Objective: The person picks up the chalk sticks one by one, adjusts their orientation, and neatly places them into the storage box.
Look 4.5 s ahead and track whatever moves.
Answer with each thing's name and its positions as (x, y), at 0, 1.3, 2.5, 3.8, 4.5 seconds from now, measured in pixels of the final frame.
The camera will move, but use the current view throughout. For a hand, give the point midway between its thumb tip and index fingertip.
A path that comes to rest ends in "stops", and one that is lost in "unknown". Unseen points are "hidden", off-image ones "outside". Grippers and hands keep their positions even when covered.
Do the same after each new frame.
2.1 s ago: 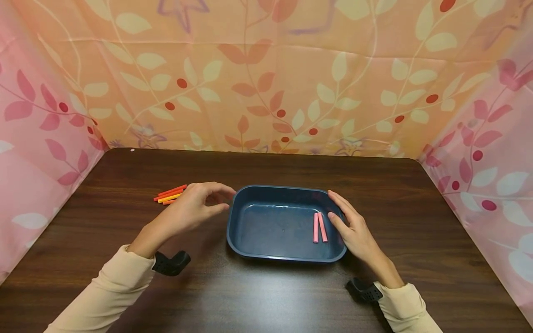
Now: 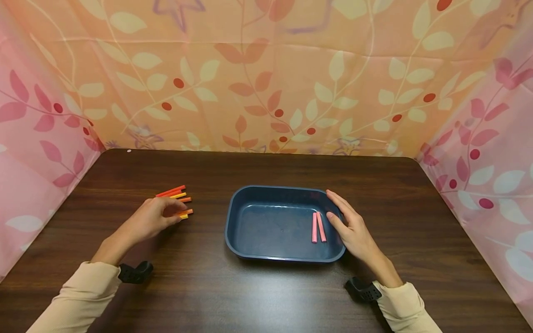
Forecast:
yellow chalk stick: (175, 219) (174, 223) (189, 213) (225, 205) (245, 207)
left hand: (182, 216) (177, 225) (193, 211) (228, 201) (249, 201)

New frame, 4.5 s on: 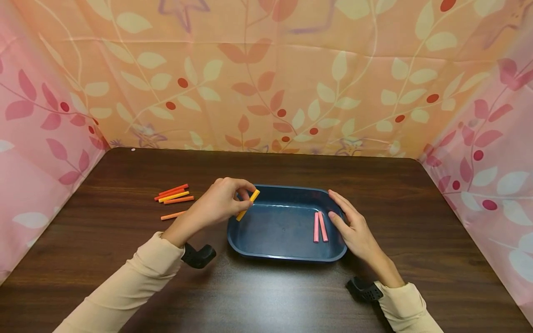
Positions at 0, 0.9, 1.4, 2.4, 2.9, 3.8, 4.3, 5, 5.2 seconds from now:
yellow chalk stick: (247, 205) (264, 208) (273, 210) (289, 214) (299, 219) (309, 229) stops
left hand: (252, 199) (269, 202) (276, 203) (293, 207) (303, 210) (310, 216) (314, 224) (312, 223) (309, 223)

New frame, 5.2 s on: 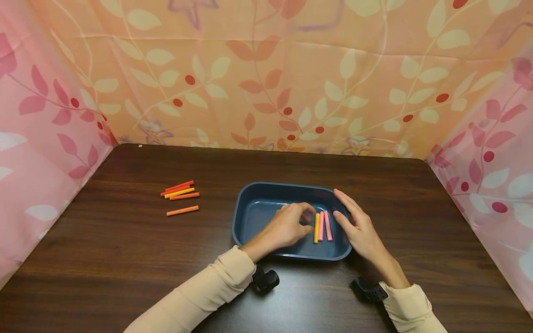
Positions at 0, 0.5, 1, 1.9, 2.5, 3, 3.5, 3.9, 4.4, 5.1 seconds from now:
left hand: (314, 222) (298, 212) (284, 198) (245, 185) (220, 180) (200, 176) (190, 179) (186, 184) (185, 193) (183, 194)

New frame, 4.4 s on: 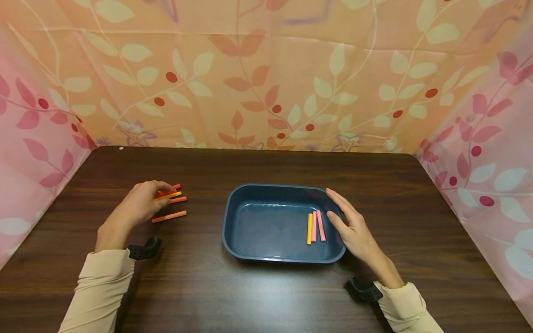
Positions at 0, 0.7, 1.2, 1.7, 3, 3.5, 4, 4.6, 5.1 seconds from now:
yellow chalk stick: (167, 196) (167, 198) (168, 200) (166, 201) (179, 195) (194, 194) (208, 195) (227, 195) (246, 198)
left hand: (170, 198) (169, 199) (168, 200) (169, 203) (181, 193) (196, 190) (211, 190) (230, 190) (248, 193)

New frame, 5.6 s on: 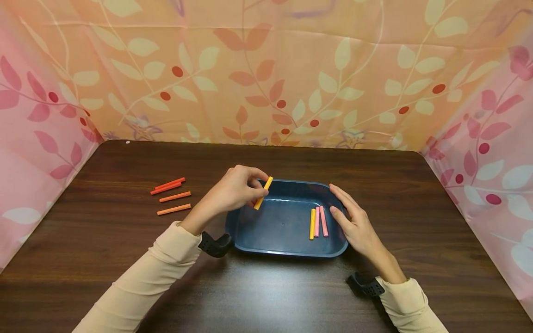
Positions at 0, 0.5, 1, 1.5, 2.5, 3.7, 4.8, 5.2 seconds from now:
yellow chalk stick: (263, 193) (276, 195) (288, 199) (297, 204) (301, 217) (307, 225) stops
left hand: (267, 188) (280, 191) (292, 194) (301, 197) (305, 211) (306, 214) (300, 210) (294, 205)

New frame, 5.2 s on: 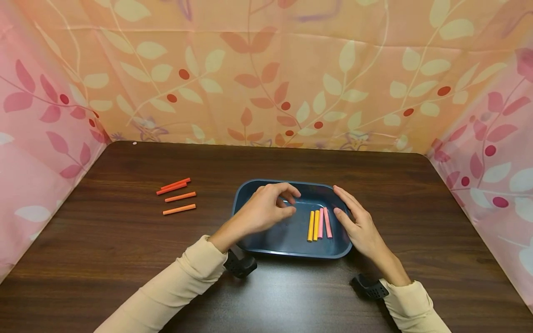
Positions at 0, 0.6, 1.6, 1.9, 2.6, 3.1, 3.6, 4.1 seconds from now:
left hand: (298, 205) (286, 201) (252, 194) (237, 192) (212, 196) (200, 199) (192, 203) (180, 207)

